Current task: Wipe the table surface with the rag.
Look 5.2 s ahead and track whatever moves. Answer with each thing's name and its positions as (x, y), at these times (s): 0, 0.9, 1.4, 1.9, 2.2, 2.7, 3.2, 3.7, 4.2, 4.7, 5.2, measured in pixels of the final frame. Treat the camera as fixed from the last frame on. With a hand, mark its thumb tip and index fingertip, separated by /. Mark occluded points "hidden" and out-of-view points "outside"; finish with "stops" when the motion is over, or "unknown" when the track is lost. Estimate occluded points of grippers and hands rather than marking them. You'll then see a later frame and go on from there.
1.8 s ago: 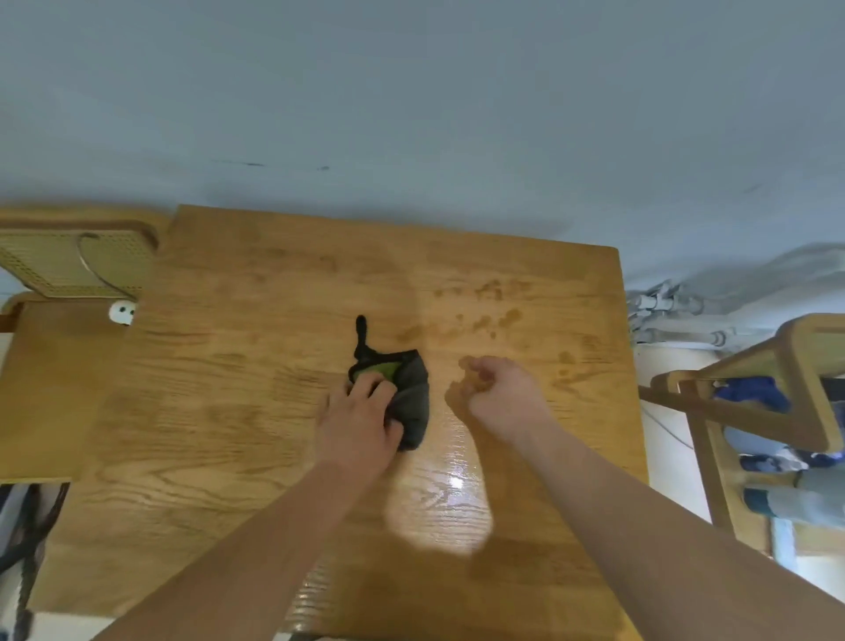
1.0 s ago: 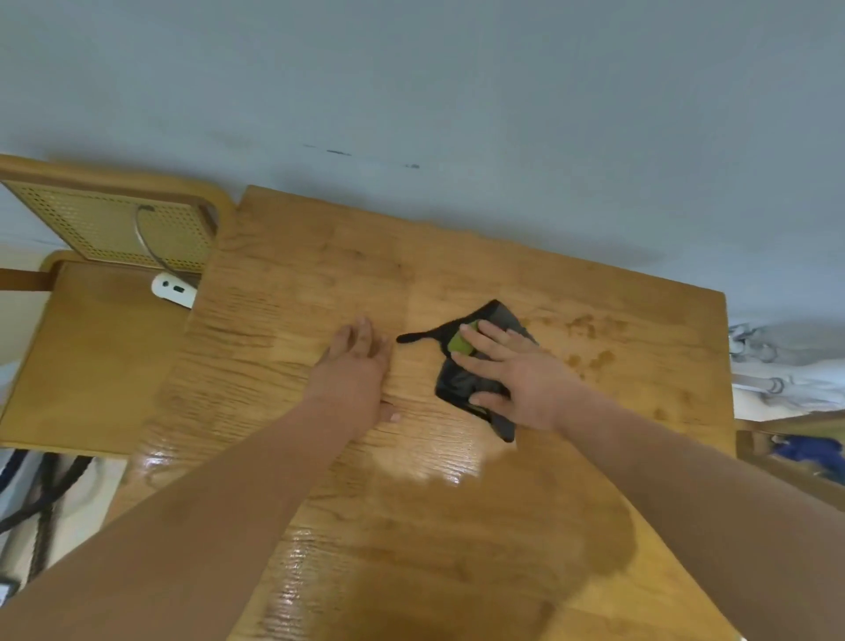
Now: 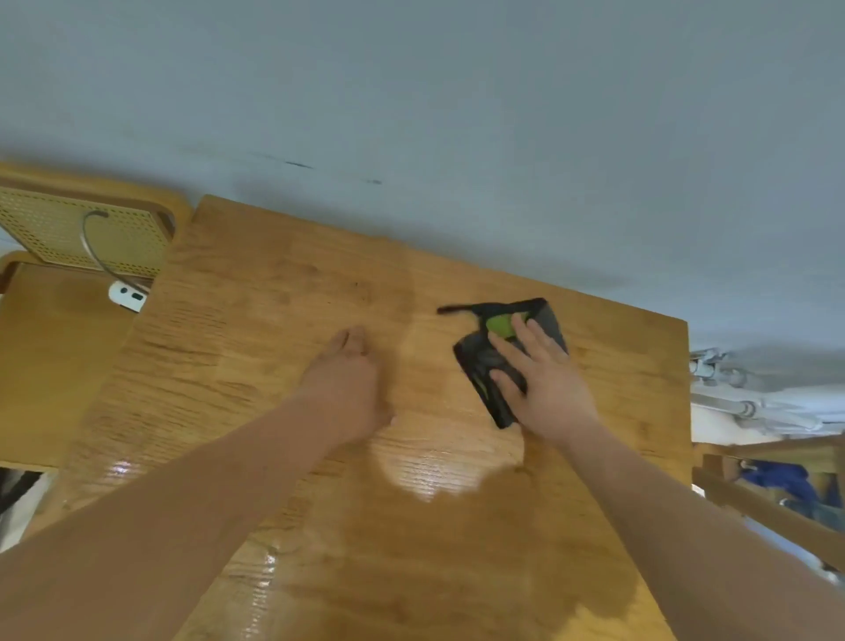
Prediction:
dark gray and green rag: (511, 355) (570, 345) (632, 377) (652, 407) (605, 437) (596, 468) (567, 499) (573, 599) (643, 591) (521, 632) outside
left hand: (398, 414)/(375, 349) (450, 427)/(432, 330) (509, 454)/(507, 354) (524, 454)/(515, 354) (532, 441)/(516, 356) (521, 433)/(504, 356) (484, 518)/(510, 461) outside/(600, 590) outside/(675, 599) outside/(538, 624) outside
right hand: (500, 368)/(498, 333) (562, 357)/(585, 316) (622, 382)/(644, 352) (640, 412)/(664, 388) (604, 462)/(614, 419) (591, 496)/(607, 451) (566, 531)/(576, 481) outside/(630, 604) outside outside outside

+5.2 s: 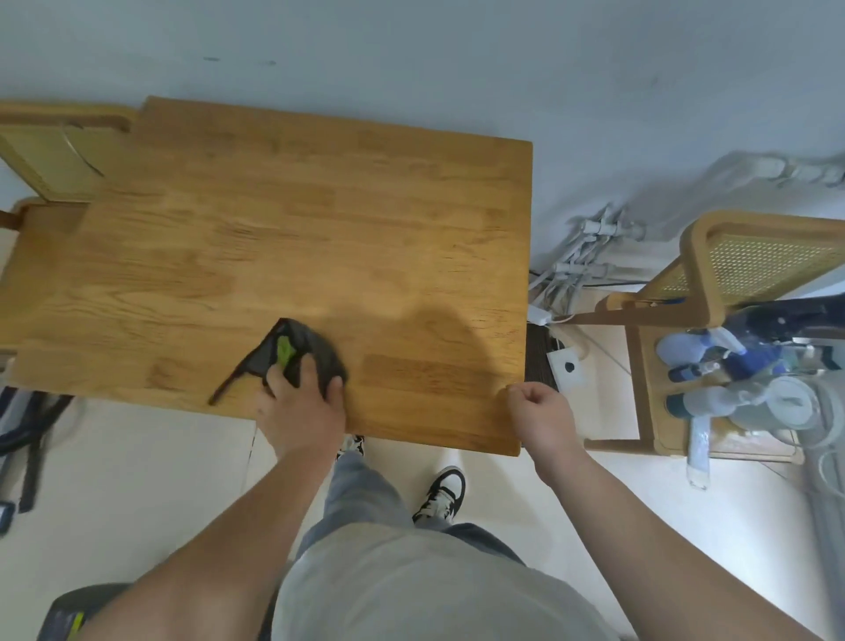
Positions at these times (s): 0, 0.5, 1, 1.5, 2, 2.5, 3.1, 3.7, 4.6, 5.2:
dark gray and green rag: (293, 363) (480, 392) (434, 342) (388, 271) (479, 397) (350, 395) (454, 376) (445, 228) (423, 134) (421, 173)
left hand: (336, 384)/(305, 364) (481, 397)/(485, 376) (417, 327)/(411, 311) (399, 288)/(398, 252) (487, 425)/(500, 381) (364, 423)/(358, 383) (440, 387)/(463, 357) (458, 243)/(462, 207) (426, 145)/(429, 126) (422, 185)/(429, 163)
right hand: (516, 396)/(510, 409) (532, 426)/(510, 374) (460, 355)/(482, 333) (499, 352)/(519, 341) (546, 393)/(534, 397) (459, 371)/(457, 367) (514, 346)/(510, 341) (525, 262)/(536, 255) (488, 203)/(520, 198) (503, 221)/(504, 219)

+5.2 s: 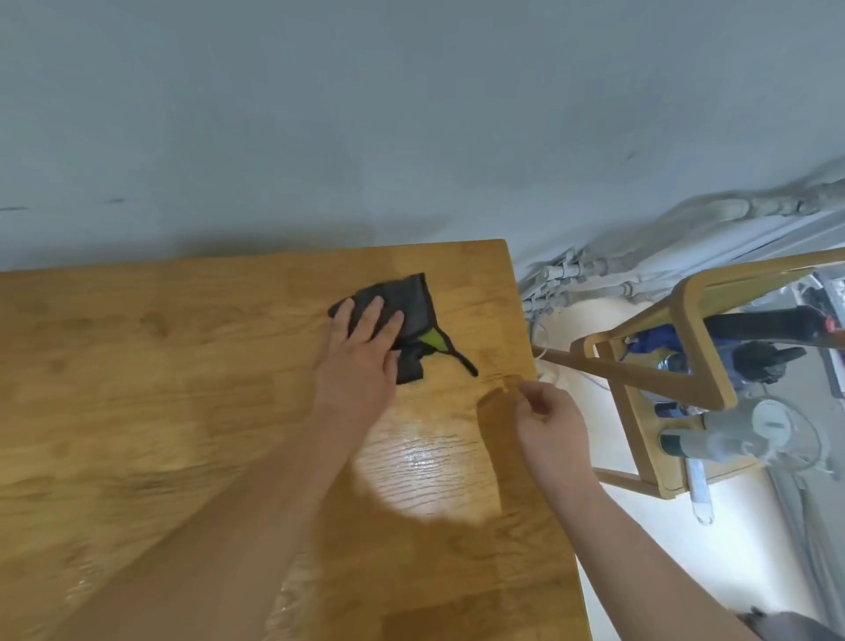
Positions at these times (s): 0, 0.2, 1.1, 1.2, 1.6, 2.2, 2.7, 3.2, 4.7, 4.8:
dark gray and green rag: (388, 326) (462, 457) outside outside outside (300, 627) outside (266, 582) (265, 343) (247, 381)
left hand: (394, 347)/(395, 308) (458, 492)/(473, 450) outside outside/(293, 638) outside/(120, 621) outside/(129, 582) (58, 621)/(88, 537) (93, 544)/(135, 461) (155, 447)/(151, 349) (155, 448)/(150, 350)
right hand: (520, 397)/(514, 383) (520, 446)/(506, 437) outside outside outside outside/(296, 584) outside/(180, 630) outside/(240, 563) (218, 378)/(237, 332) (207, 434)/(215, 385)

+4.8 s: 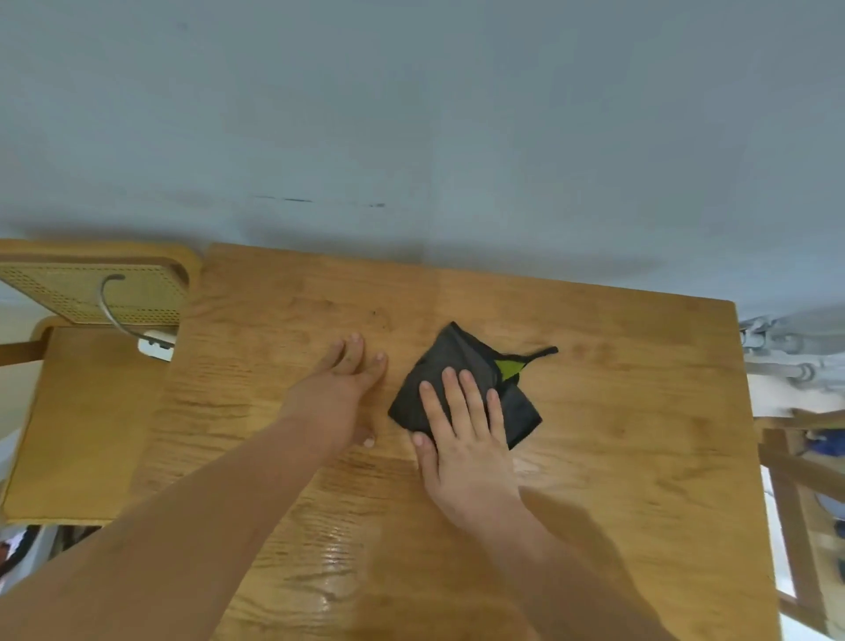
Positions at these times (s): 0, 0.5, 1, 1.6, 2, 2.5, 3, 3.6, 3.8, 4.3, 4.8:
dark gray and green rag: (462, 393) (394, 371) (425, 335) (318, 269) (253, 366) (236, 279) (170, 465) outside outside outside outside
left hand: (374, 433)/(384, 343) (246, 418)/(250, 347) (215, 429)/(213, 340) (215, 423)/(214, 336) (191, 421)/(207, 377) (77, 470)/(98, 413) (25, 559)/(52, 513) outside/(85, 624) outside/(77, 627) outside outside
right hand: (424, 434)/(430, 388) (344, 366)/(381, 335) (383, 335)/(416, 306) (277, 289)/(293, 252) (209, 392)/(231, 345) (190, 301)/(218, 262) (121, 504)/(144, 446) outside/(341, 618) outside/(208, 612) outside outside

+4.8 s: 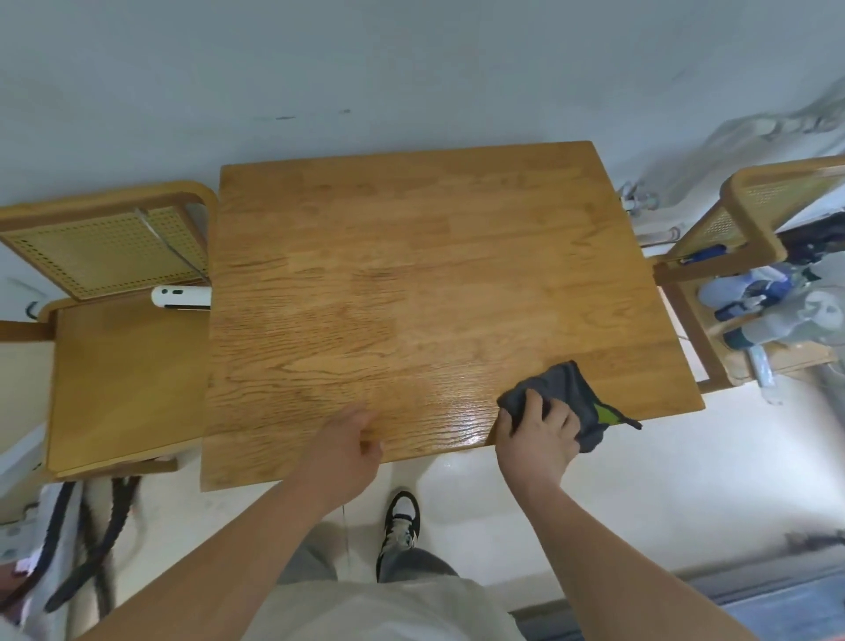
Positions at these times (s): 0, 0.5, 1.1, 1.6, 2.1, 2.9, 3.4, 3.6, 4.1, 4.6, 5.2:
dark gray and green rag: (556, 407) (336, 431) (262, 435) (230, 445) (192, 437) (232, 462) (233, 405) (229, 462) (284, 382) (220, 402) (208, 315)
left hand: (380, 436)/(383, 403) (326, 451)/(314, 423) (273, 392)/(273, 394) (201, 448)/(215, 408) (166, 421)/(154, 406) (213, 462)/(193, 444) (214, 397)/(191, 385) (211, 459)/(199, 440) (316, 393)/(306, 354) (229, 407)/(189, 382) (222, 322)/(185, 291)
right hand: (500, 422)/(524, 406) (361, 397)/(338, 400) (258, 425)/(230, 415) (229, 374)/(239, 391) (175, 416)/(190, 408) (252, 429)/(258, 386) (265, 408)/(267, 377) (288, 392)/(272, 369) (333, 362)/(320, 359) (266, 341)/(259, 331) (242, 249)/(239, 215)

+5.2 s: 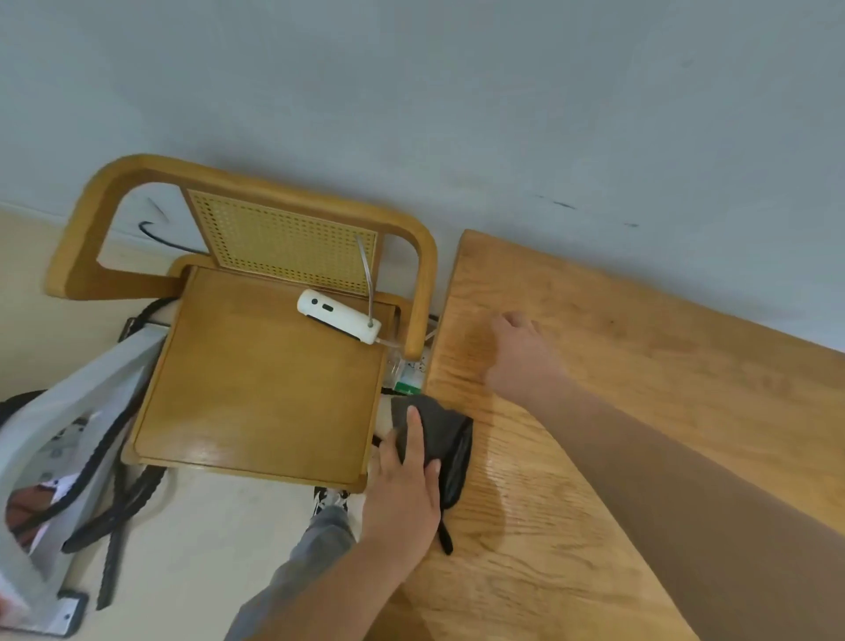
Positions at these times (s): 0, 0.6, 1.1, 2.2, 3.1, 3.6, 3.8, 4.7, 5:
dark gray and green rag: (430, 449) (474, 268) (455, 365) (522, 259) (491, 254) (566, 277) (560, 274) (498, 250) (573, 278)
left hand: (439, 459)/(413, 406) (480, 275)/(474, 227) (462, 382)/(444, 326) (553, 246)/(560, 243) (520, 249)/(521, 225) (601, 270)/(586, 260) (591, 268)/(582, 247) (530, 233)/(513, 247) (615, 263)/(592, 267)
right hand: (487, 373)/(487, 318) (504, 337)/(530, 260) (503, 337)/(533, 258) (502, 332)/(541, 263) (601, 323)/(622, 279) (596, 326)/(620, 287) (595, 324)/(617, 288) (598, 322)/(623, 281) (601, 326)/(621, 286)

